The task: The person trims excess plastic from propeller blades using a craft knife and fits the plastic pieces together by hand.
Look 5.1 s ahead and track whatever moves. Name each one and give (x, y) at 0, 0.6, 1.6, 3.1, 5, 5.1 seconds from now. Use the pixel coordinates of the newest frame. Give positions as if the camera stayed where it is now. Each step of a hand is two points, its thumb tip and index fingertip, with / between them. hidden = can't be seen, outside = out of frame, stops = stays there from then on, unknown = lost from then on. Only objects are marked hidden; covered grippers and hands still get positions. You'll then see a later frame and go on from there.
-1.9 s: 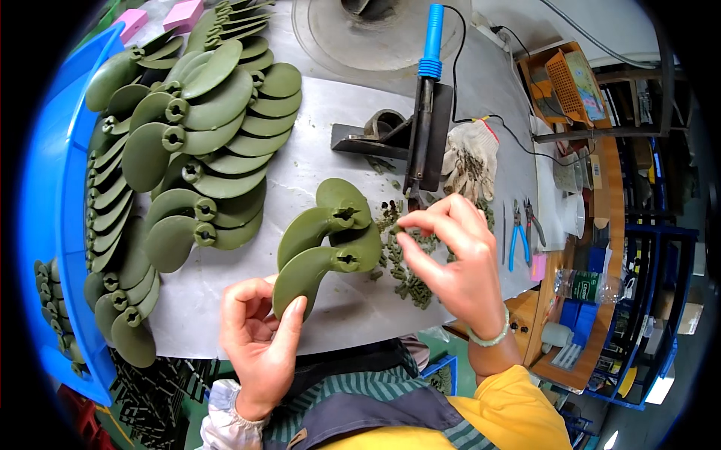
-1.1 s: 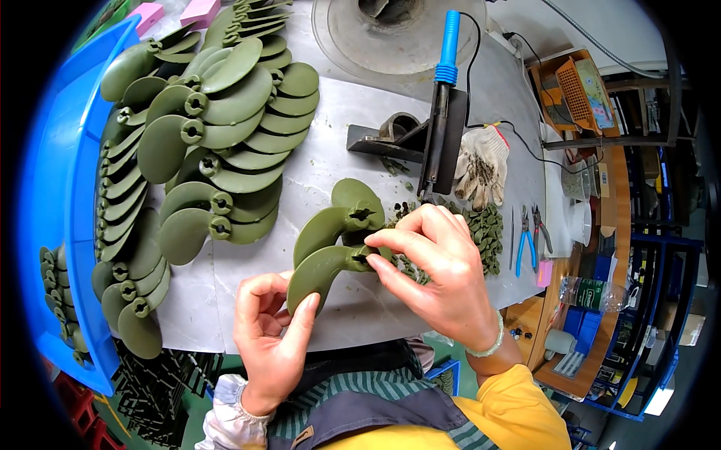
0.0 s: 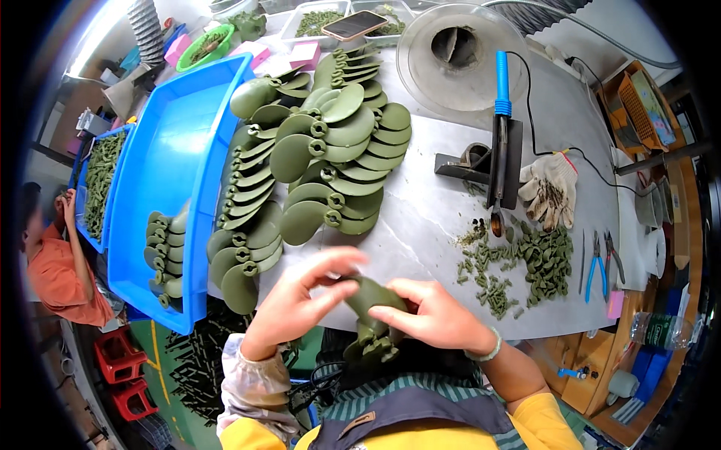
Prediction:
pair of green propellers: (375, 321) (357, 285) (333, 237) stops
pair of green propellers: (333, 210) (336, 212) (381, 295) (429, 291) (440, 275) (440, 275)
small green plastic piece: hidden hidden hidden (521, 259) (496, 224) (489, 229)
left hand: (354, 292)/(361, 259) (310, 228)/(309, 206) (341, 296)/(335, 261) (390, 301)/(382, 269) (401, 289)/(392, 255) (402, 290)/(394, 257)
right hand: (373, 322)/(381, 314) (390, 278)/(381, 287) (514, 312)/(514, 306) (523, 269)/(530, 254) (505, 233)/(508, 222) (500, 238)/(504, 226)

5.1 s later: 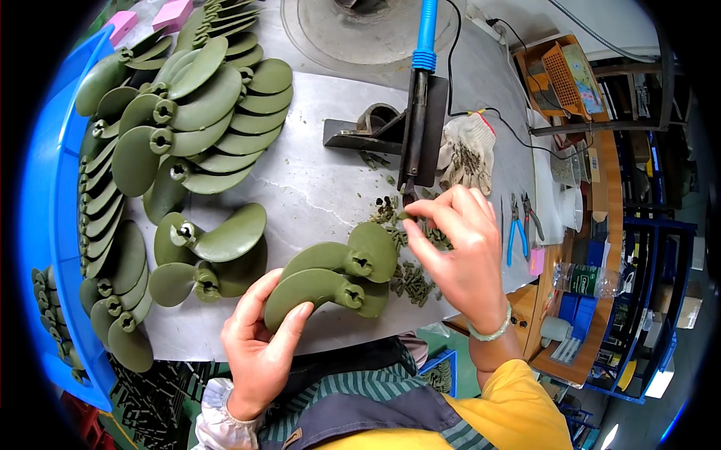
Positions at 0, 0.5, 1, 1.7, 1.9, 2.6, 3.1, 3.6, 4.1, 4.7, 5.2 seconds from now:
pair of green propellers: (347, 279) (347, 280) (330, 304) (302, 310) (300, 320) (296, 276) (308, 268) (312, 257) (316, 252) (321, 246) (321, 246)
small green plastic piece: (403, 215) (377, 252) hidden hidden hidden hidden hidden hidden hidden hidden hidden
small green plastic piece: hidden hidden hidden hidden hidden hidden (434, 254) (442, 234) (413, 209) stops
left hand: (305, 310)/(285, 268) (309, 313)/(289, 271) (283, 328)/(263, 289) (256, 340)/(232, 301) (254, 347)/(229, 309) (262, 318)/(235, 280) (276, 313)/(248, 278) (280, 304)/(251, 270) unknown
right hand: (418, 225)/(423, 211) (392, 262)/(392, 245) (433, 256)/(436, 248) (440, 251)/(443, 238) (441, 254)/(442, 240) (446, 258)/(446, 247) (443, 259)/(442, 250) (446, 244)/(450, 230) (424, 218)/(428, 206) stops

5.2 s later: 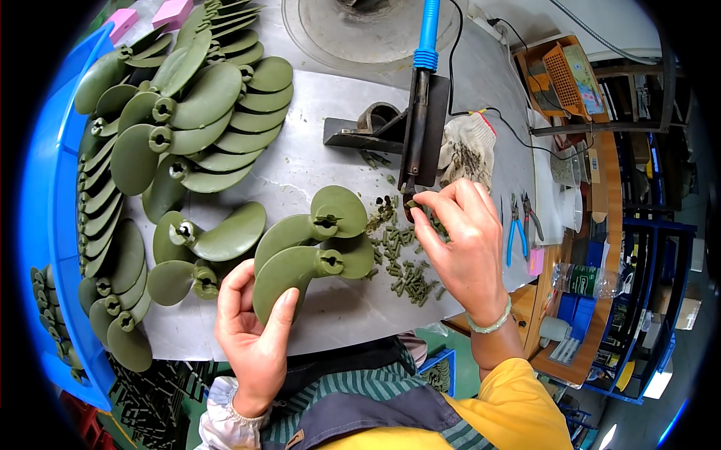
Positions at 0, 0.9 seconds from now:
small green plastic piece: (411, 204) (338, 249)
right hand: (422, 215)/(426, 202) (358, 259)/(353, 240)

